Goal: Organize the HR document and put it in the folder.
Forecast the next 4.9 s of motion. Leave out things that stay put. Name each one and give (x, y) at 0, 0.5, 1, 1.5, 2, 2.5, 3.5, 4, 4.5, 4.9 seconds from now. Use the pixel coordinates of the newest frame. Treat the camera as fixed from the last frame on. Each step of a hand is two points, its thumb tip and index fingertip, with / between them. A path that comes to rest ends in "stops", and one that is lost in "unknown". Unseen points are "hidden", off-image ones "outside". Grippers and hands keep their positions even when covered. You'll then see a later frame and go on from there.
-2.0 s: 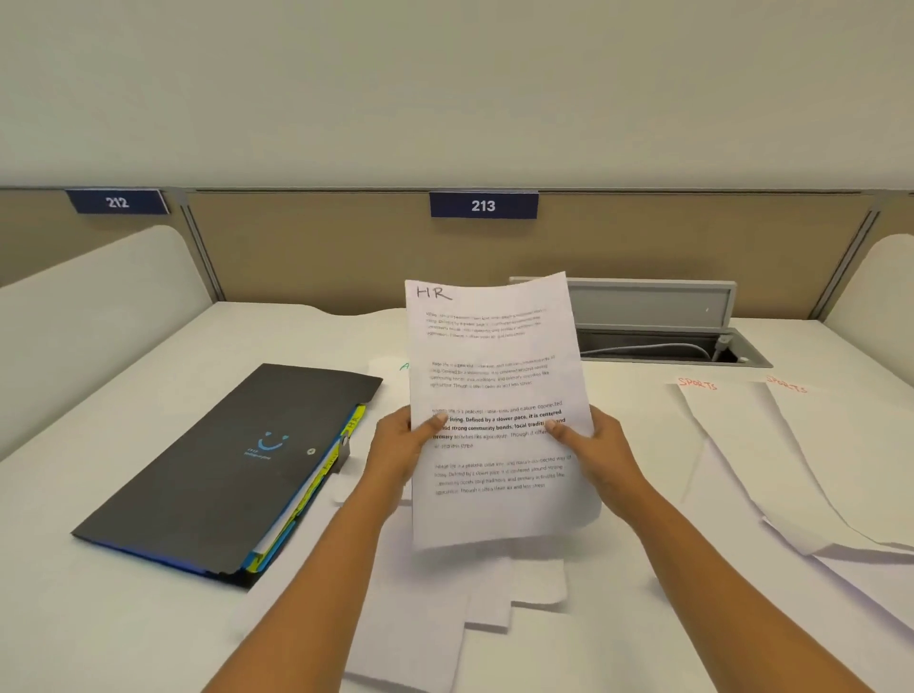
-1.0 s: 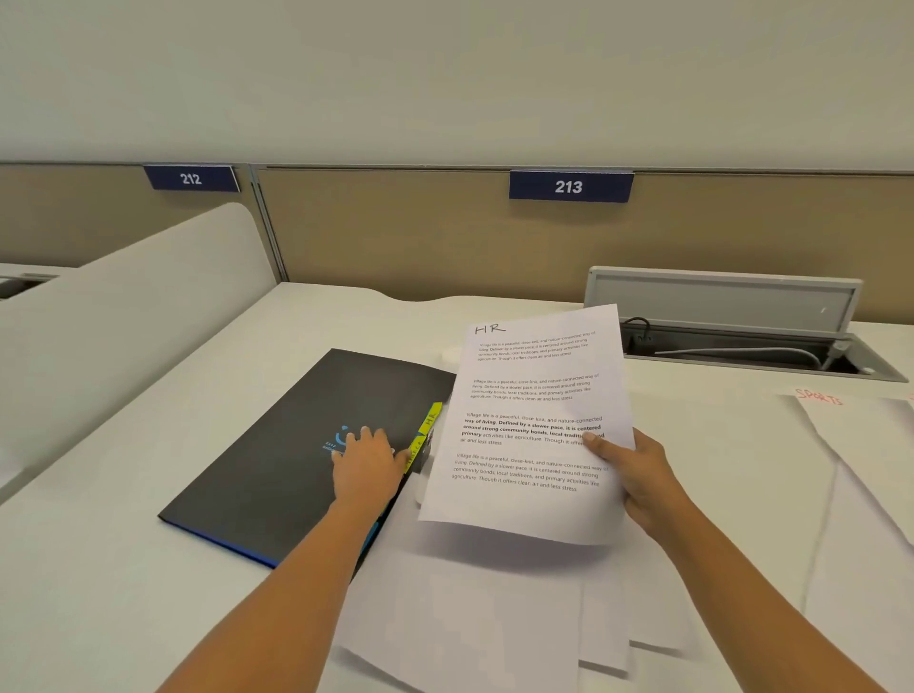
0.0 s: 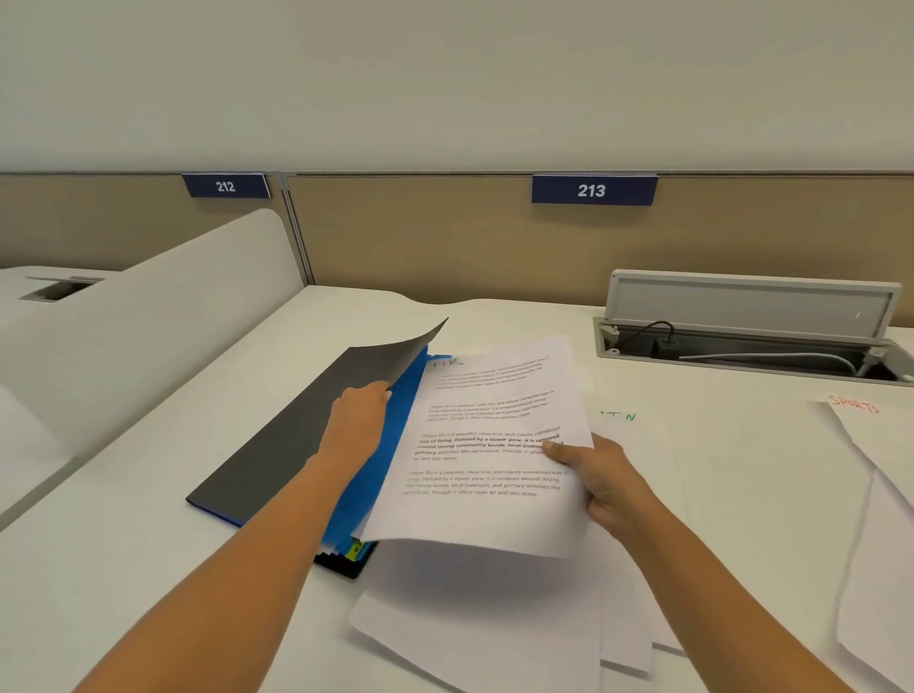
printed document marked HR in black: (490, 443) (429, 463) (380, 496) (361, 447) (353, 442) (341, 436) (354, 427) (375, 424) hidden hidden
black expanding folder with smiley: (317, 433) (317, 432) (299, 441) (297, 415) (304, 409) (309, 407) (303, 432) (302, 441) (303, 445) (293, 442)
left hand: (380, 388)/(383, 405) (377, 421)/(385, 417) (323, 473)/(345, 430) (270, 425)/(299, 401) (270, 413)/(293, 396) (262, 419)/(292, 394) (289, 500)/(301, 452) (298, 506)/(309, 464) (330, 490)/(335, 463) (343, 474)/(355, 464)
right hand: (539, 450)/(538, 431) (474, 466)/(466, 447) (435, 503)/(414, 496) (403, 493)/(390, 469) (345, 477)/(344, 468) (377, 521)/(362, 472) (337, 462)/(326, 461) (358, 458)/(348, 434) (382, 472)/(390, 434) (478, 466)/(489, 435)

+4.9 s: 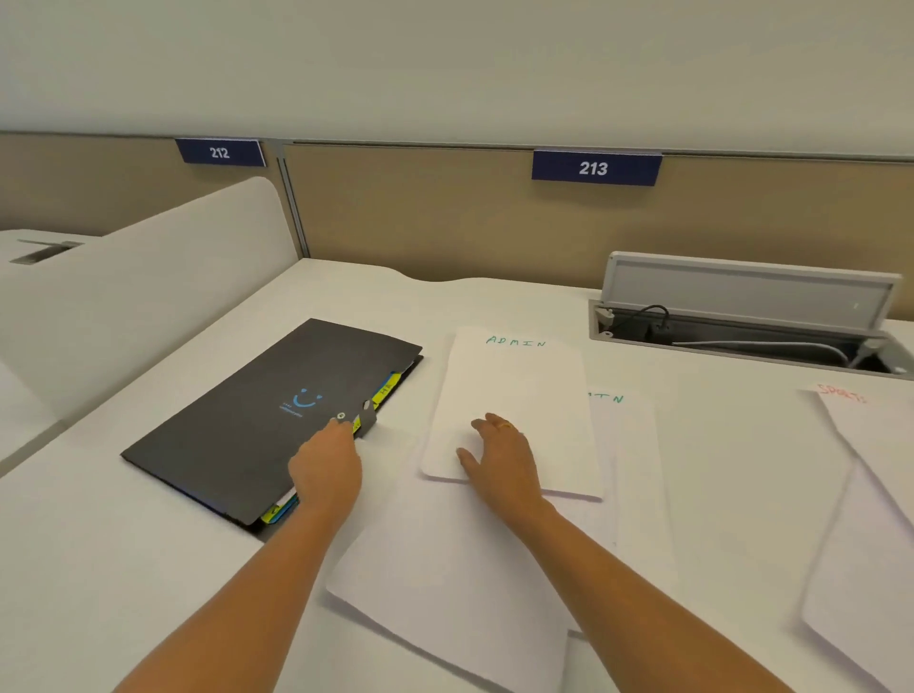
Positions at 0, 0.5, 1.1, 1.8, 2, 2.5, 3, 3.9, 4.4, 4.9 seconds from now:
white sheets marked ADMIN: (514, 407) (520, 412) (548, 423) (588, 460) (596, 443) (753, 333) (755, 349) (653, 432) (621, 446) (627, 461)
white sheets marked HR in green: (464, 557) (464, 557) (464, 557) (464, 557) (464, 557) (511, 523) (487, 570) stops
left hand: (328, 444)/(341, 435) (484, 459)/(456, 422) (520, 492)/(470, 435) (525, 476)/(485, 436) (522, 479)/(483, 439) (545, 413)/(518, 397) (555, 362)/(578, 391) (512, 376)/(523, 366) (514, 373)/(530, 369) (562, 395)/(543, 398)
right hand: (463, 441)/(475, 412) (559, 471)/(587, 438) (626, 466)/(640, 442) (640, 476)/(666, 482) (659, 455)/(665, 459) (834, 397)/(852, 405) (757, 432)/(758, 433) (746, 465)/(748, 466) (683, 452)/(684, 452) (657, 472)/(653, 457)

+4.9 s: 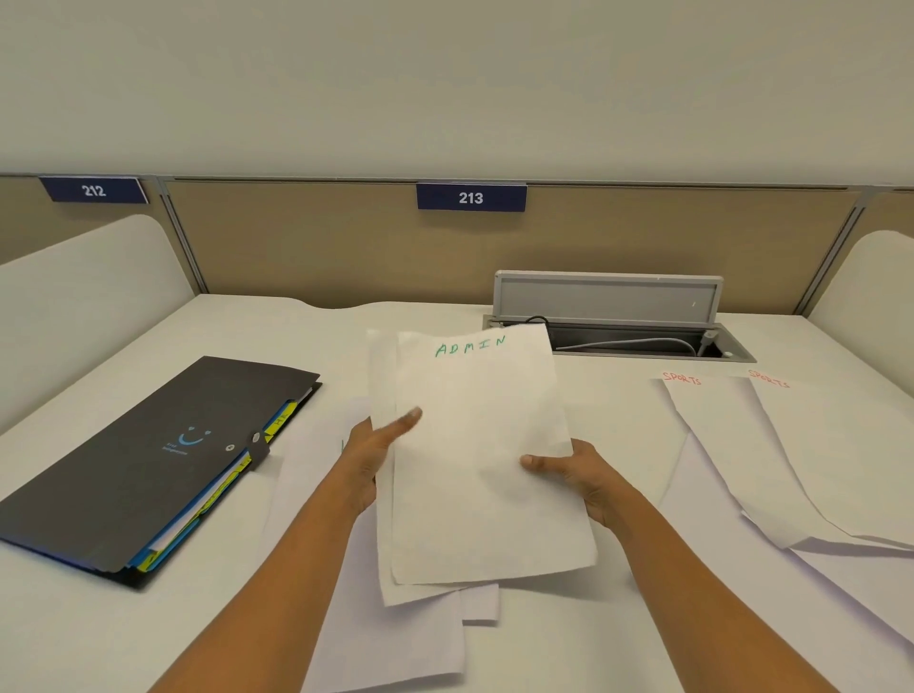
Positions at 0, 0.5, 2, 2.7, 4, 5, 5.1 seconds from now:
black expanding folder with smiley: (158, 456) (158, 456) (158, 456) (144, 454) (140, 455) (134, 448) (133, 449)
white sheets marked ADMIN: (483, 457) (486, 385) (382, 422) (377, 409) (375, 413) (362, 453) (361, 453)
left hand: (425, 406)/(418, 410) (443, 399)/(434, 371) (168, 457)/(172, 453) (174, 453)/(179, 440) (210, 491)/(205, 435) (184, 482)/(160, 428) (188, 494)/(160, 425)
right hand: (518, 464)/(520, 451) (523, 413)/(525, 390) (420, 429)/(424, 423) (407, 420)/(414, 412) (405, 422)/(412, 416) (398, 457)/(405, 441) (396, 457)/(405, 441)

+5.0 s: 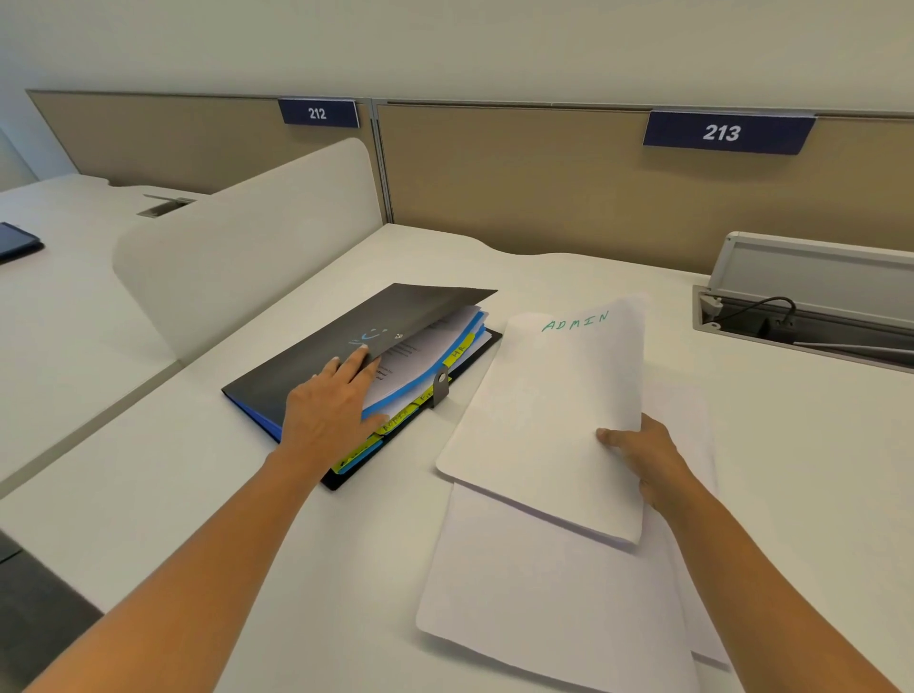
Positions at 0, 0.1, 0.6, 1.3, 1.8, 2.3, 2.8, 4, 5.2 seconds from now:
black expanding folder with smiley: (354, 363) (353, 363) (355, 366) (353, 362) (354, 368) (350, 360) (350, 360) (345, 355) (343, 348)
white sheets marked ADMIN: (554, 417) (553, 417) (554, 413) (559, 400) (556, 399) (531, 393) (542, 388) (481, 357) (392, 387)
left hand: (392, 406)/(375, 348) (394, 417)/(376, 346) (365, 401)/(395, 358) (382, 415)/(381, 362) (349, 417)/(391, 363) (356, 391)/(372, 365) (367, 395)/(364, 353) (349, 377)/(371, 354) (315, 361)/(345, 342)
right hand: (598, 434)/(603, 416) (597, 433)/(603, 416) (598, 429)/(605, 413) (600, 421)/(607, 403) (598, 423)/(601, 400) (581, 408)/(580, 378) (604, 408)/(598, 373) (534, 364)/(534, 336) (450, 378)/(441, 351)

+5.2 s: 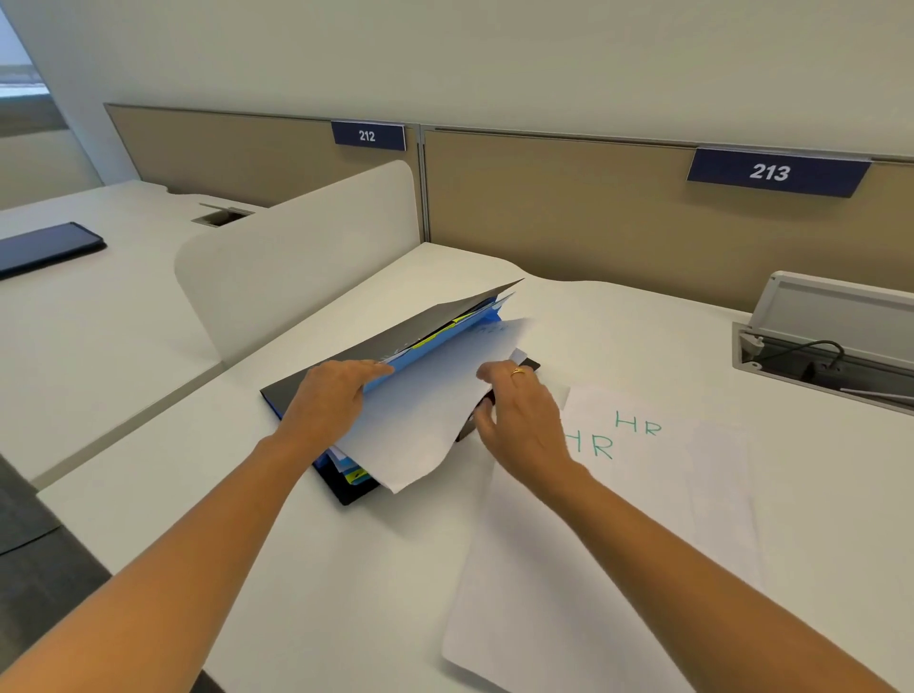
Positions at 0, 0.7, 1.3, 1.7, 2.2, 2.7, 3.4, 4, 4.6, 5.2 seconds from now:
black expanding folder with smiley: (383, 363) (395, 371) (400, 372) (397, 379) (391, 383) stops
white sheets marked HR in green: (600, 543) (600, 543) (600, 543) (600, 543) (600, 543) (600, 543) (759, 643) (838, 662) outside outside
left hand: (355, 373)/(385, 356) (356, 382)/(389, 366) (405, 397)/(376, 356) (357, 442)/(386, 393) (401, 435)/(428, 389) (444, 432)/(453, 396) (586, 517)/(546, 453) (595, 503)/(559, 462) (644, 381)/(636, 367) (584, 384)/(593, 380)
right hand: (486, 400)/(479, 373) (403, 410)/(395, 400) (407, 414)/(400, 397) (411, 420)/(405, 406) (466, 442)/(461, 416) (551, 459)/(552, 421) (674, 537)/(739, 496) (741, 541)/(784, 507) (821, 410)/(827, 402) (748, 427)/(745, 422)

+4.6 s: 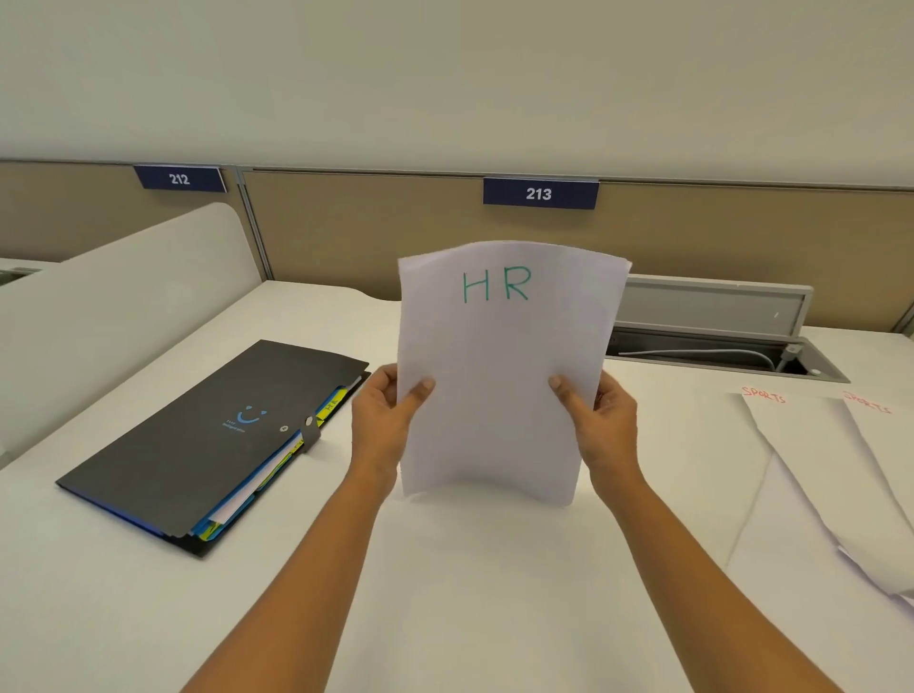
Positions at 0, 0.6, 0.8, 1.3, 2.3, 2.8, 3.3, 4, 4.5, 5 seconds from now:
black expanding folder with smiley: (220, 433) (220, 433) (220, 433) (220, 433) (200, 422) (203, 420) (203, 421) (206, 422) (209, 421) (213, 425)
white sheets marked HR in green: (500, 372) (470, 377) (453, 416) (404, 433) (338, 411) (280, 411) (243, 420) (245, 428) (262, 404) (261, 412)
left hand: (431, 378)/(423, 367) (389, 391)/(396, 385) (323, 389)/(333, 386) (280, 452)/(258, 437) (226, 419)/(241, 395) (227, 406)/(238, 408) (219, 420)/(240, 406) (216, 469)/(231, 422) (223, 469)/(225, 421) (233, 478)/(235, 436)
right hand: (552, 374)/(558, 367) (518, 398)/(521, 394) (501, 417)/(505, 412) (456, 439)/(460, 437) (405, 421)/(415, 424) (341, 418)/(351, 411) (287, 422)/(326, 403) (264, 437)/(238, 432) (249, 439)/(236, 436) (264, 457)/(260, 440)

